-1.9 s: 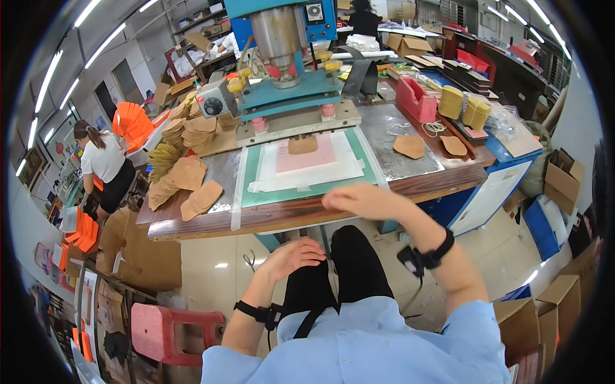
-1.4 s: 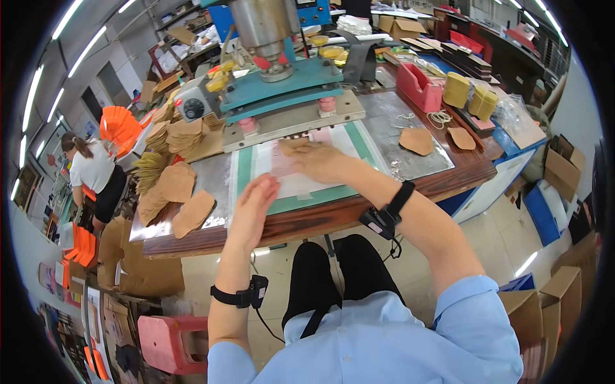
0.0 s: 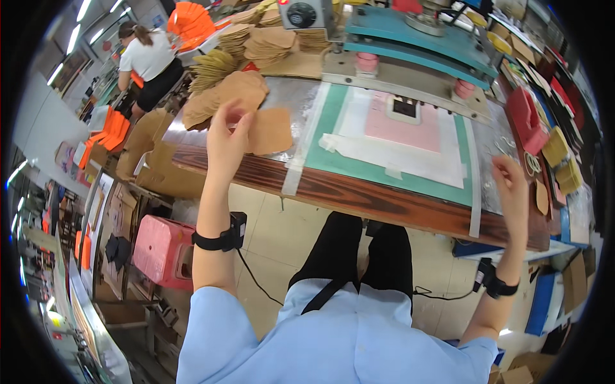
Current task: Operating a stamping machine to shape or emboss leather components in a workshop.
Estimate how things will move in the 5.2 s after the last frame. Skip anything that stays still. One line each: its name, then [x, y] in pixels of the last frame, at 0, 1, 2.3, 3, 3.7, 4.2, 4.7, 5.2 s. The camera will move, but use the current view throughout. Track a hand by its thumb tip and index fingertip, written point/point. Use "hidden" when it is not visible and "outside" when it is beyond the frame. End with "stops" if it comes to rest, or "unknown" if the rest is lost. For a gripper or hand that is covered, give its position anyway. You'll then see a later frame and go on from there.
tan leather piece: [490, 167] [426, 145] [403, 110] stops
left hand: [255, 114]/[252, 103] [381, 174]/[387, 158] [405, 146]/[391, 114] [399, 145]/[390, 117] [391, 137]/[388, 117] [390, 148]/[390, 124] [344, 206]/[357, 211] [320, 163]/[336, 155]
right hand: [496, 172]/[496, 161] [437, 167]/[434, 160] [411, 144]/[409, 125] [422, 143]/[414, 127] [425, 139]/[418, 127] [431, 157]/[421, 135] [438, 203]/[427, 195] [452, 194]/[442, 180]

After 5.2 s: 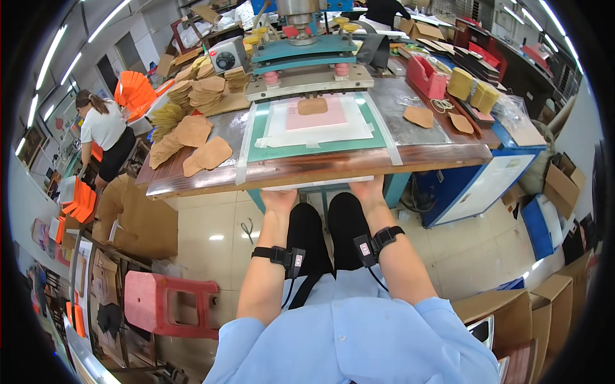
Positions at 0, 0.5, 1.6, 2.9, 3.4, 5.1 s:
left hand: [263, 171]/[273, 162] [261, 171]/[271, 161] [261, 171]/[270, 160] [260, 172]/[270, 160] [259, 171]/[270, 160] [296, 185]/[306, 197]
right hand: [378, 157]/[364, 150] [375, 157]/[357, 148] [373, 157]/[358, 147] [372, 157]/[358, 146] [372, 157]/[357, 146] [362, 184]/[350, 184]

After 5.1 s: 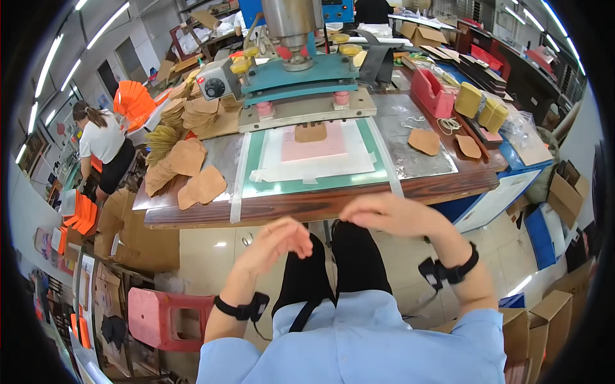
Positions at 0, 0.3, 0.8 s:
tan leather piece: [310, 132] [307, 133] [271, 168]
left hand: [292, 224]/[303, 235] [284, 175]/[294, 178] [255, 167]/[258, 162]
right hand: [360, 225]/[349, 222] [308, 157]/[307, 144] [313, 190]/[305, 179]

